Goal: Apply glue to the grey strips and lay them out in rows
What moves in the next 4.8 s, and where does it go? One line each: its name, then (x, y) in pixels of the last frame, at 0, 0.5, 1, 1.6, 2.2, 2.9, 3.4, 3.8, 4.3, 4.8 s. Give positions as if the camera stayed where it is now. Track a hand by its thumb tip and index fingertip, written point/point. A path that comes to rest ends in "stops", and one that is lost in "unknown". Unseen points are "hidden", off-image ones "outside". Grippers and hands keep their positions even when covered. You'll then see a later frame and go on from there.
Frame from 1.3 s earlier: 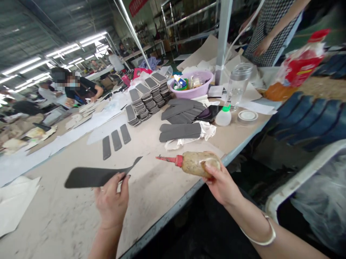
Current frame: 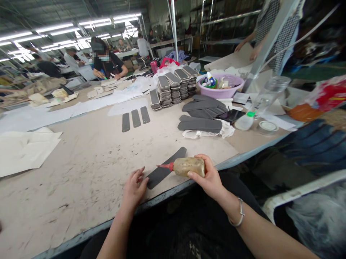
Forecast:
glue bottle with red nozzle: (185, 167) (167, 184) (186, 171) (186, 171) (176, 184) (185, 173) (202, 154) (204, 157) (209, 159) (203, 161)
grey rounded strip: (165, 168) (168, 166) (165, 168) (166, 168) (166, 166) (165, 167) (166, 167) (167, 167) (159, 165) (95, 104)
left hand: (146, 178)/(144, 169) (149, 190)/(151, 188) (149, 189)/(151, 188) (149, 189)/(151, 188) (149, 190)/(151, 188) (151, 189)/(152, 188) (152, 189)/(152, 188) (152, 188)/(152, 188) (136, 180)/(137, 182) (61, 122)/(52, 126)
right hand: (190, 173)/(196, 158) (170, 194)/(171, 179) (187, 178)/(190, 166) (188, 178)/(194, 164) (178, 194)/(179, 176) (186, 182)/(189, 167) (201, 160)/(209, 149) (202, 163)/(208, 153) (216, 158)/(215, 150) (211, 159)/(209, 151)

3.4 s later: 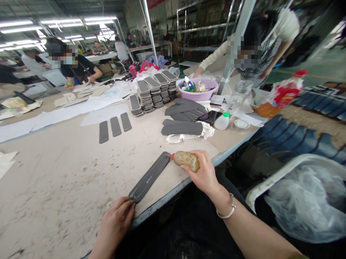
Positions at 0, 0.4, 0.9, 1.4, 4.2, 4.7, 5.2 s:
glue bottle with red nozzle: (185, 160) (187, 163) (192, 164) (187, 166) hidden hidden (193, 158)
grey rounded strip: (150, 177) (151, 177) (144, 177) (39, 135) hidden hidden (87, 140)
left hand: (135, 206)/(135, 204) (135, 205)/(136, 204) (114, 200)/(117, 202) (4, 142)/outside unknown
right hand: (185, 165)/(191, 153) (186, 168)/(191, 157) (198, 163)/(197, 153) (193, 163)/(192, 155) unknown

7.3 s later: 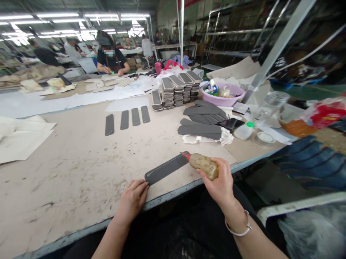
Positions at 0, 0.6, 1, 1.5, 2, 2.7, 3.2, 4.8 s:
glue bottle with red nozzle: (202, 165) (169, 182) (184, 179) (208, 169) (184, 176) (207, 160) (202, 172) (188, 159)
right hand: (201, 170)/(210, 160) (170, 189)/(173, 174) (184, 186)/(189, 172) (207, 173)/(215, 163) (185, 182)/(189, 169) (206, 164)/(215, 154) (202, 175)/(210, 163) (196, 165)/(200, 154)

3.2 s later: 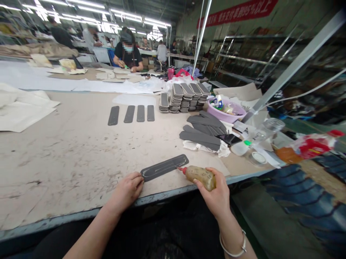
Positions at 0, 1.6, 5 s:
glue bottle with red nozzle: (198, 176) (187, 162) (196, 170)
grey rounded strip: (164, 167) hidden (100, 118)
right hand: (198, 179)/(207, 169) (194, 168)/(198, 160) (202, 175)/(205, 165)

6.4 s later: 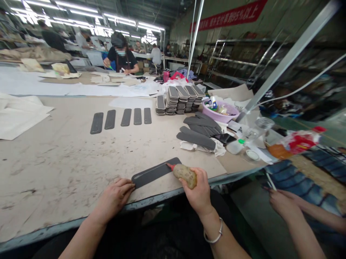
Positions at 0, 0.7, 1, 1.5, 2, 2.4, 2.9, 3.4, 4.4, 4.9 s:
glue bottle with red nozzle: (184, 175) (165, 186) (157, 189) (183, 181) (178, 182) (189, 173) (197, 171) (198, 174) (194, 167) (192, 163)
grey rounded strip: (156, 172) (154, 172) (153, 172) (155, 172) (155, 172) (155, 171) (157, 171) (151, 169) (91, 125) hidden
left hand: (133, 189)/(136, 188) (133, 188)/(136, 189) (133, 188)/(137, 189) (133, 189)/(136, 189) (134, 187)/(135, 189) (134, 187)/(135, 189) (134, 187)/(136, 188) (129, 187)/(133, 188) (82, 134)/(75, 137) unknown
right hand: (184, 178)/(191, 170) (166, 192)/(173, 179) (158, 196)/(163, 182) (183, 186)/(190, 175) (179, 186)/(186, 175) (189, 177)/(196, 168) (195, 174)/(203, 166) (204, 176)/(206, 166) unknown

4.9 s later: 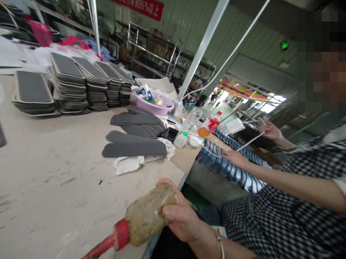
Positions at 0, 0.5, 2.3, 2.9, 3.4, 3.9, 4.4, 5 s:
glue bottle with red nozzle: (147, 216) (160, 212) (160, 243) outside outside (166, 237) outside hidden
grey rounded strip: (135, 149) (135, 149) outside outside outside outside outside outside
right hand: (164, 214)/(160, 189) (179, 207)/(169, 187) (178, 255)/(172, 208) outside outside (166, 246)/(175, 217) outside unknown

